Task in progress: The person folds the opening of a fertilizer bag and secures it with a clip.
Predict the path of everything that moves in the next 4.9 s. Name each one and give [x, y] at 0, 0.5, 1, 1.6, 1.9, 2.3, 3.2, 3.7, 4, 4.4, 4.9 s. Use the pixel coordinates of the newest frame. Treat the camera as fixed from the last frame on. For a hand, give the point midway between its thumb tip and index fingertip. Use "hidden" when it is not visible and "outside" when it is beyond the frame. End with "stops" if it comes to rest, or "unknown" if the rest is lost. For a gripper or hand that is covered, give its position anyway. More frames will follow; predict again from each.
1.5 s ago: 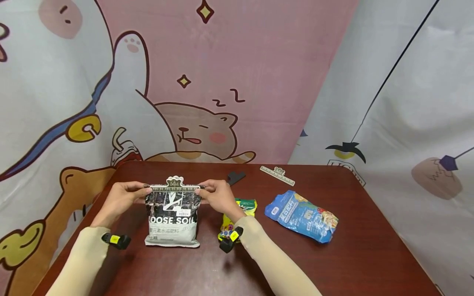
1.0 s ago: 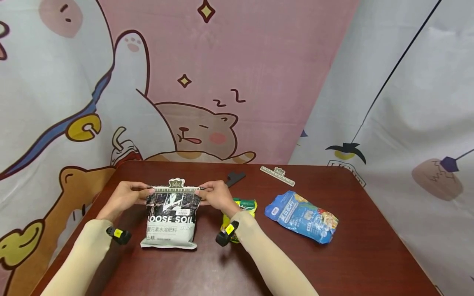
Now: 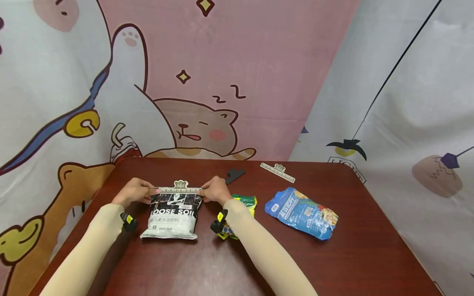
yellow and green fertilizer bag: [246, 206] [246, 206] [246, 206] [246, 206] [246, 206] [246, 206] [246, 206] [237, 214] stops
left hand: [163, 193] [162, 193] [161, 188] [170, 176] [185, 177] [202, 183] [222, 193] [227, 199] stops
right hand: [203, 192] [203, 193] [206, 186] [218, 180] [229, 179] [242, 180] [264, 194] [261, 201] stops

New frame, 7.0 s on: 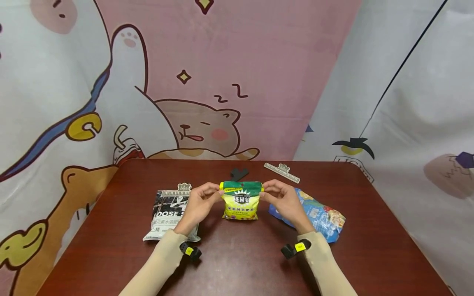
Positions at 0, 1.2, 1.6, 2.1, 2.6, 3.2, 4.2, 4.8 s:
left hand: [229, 192] [232, 192] [232, 193] [232, 196] [232, 197] [240, 198] [246, 201] [241, 201]
right hand: [265, 192] [261, 193] [259, 193] [258, 196] [258, 198] [251, 200] stops

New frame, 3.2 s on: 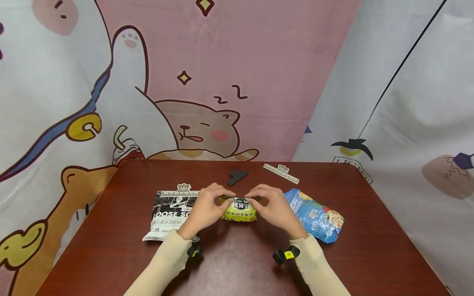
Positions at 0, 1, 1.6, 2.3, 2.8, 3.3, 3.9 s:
left hand: [240, 198] [245, 201] [240, 201] [238, 200] [235, 200] [234, 200] [229, 201]

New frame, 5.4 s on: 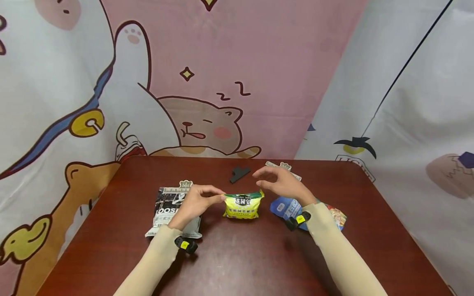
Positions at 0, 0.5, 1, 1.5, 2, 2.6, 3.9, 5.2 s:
right hand: [260, 182] [258, 177] [254, 175] [246, 174] [240, 174] [240, 175] [243, 172] [253, 166]

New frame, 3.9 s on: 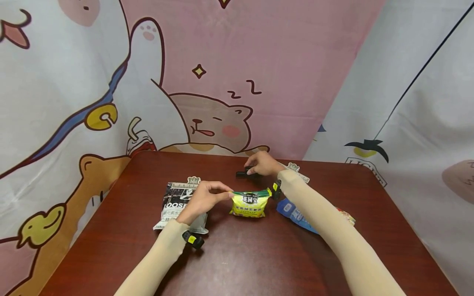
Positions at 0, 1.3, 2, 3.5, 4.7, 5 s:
black bag clip: [248, 173] [258, 171] [260, 171] [246, 190] stops
right hand: [251, 171] [261, 165] [264, 167] [254, 186] [249, 191] [247, 190]

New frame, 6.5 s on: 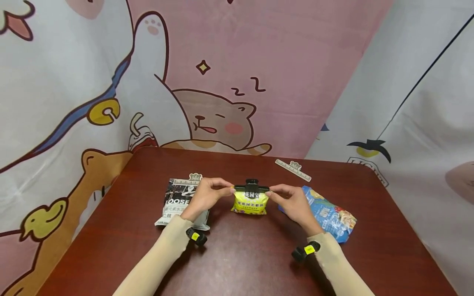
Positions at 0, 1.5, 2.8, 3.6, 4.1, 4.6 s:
yellow and green fertilizer bag: [250, 202] [242, 212] [239, 208] stops
black bag clip: [252, 187] [243, 191] stops
left hand: [240, 189] [232, 192] [245, 186] [286, 205] [295, 211] [296, 212]
right hand: [272, 192] [261, 196] [281, 185] [309, 183] [315, 185] [315, 185]

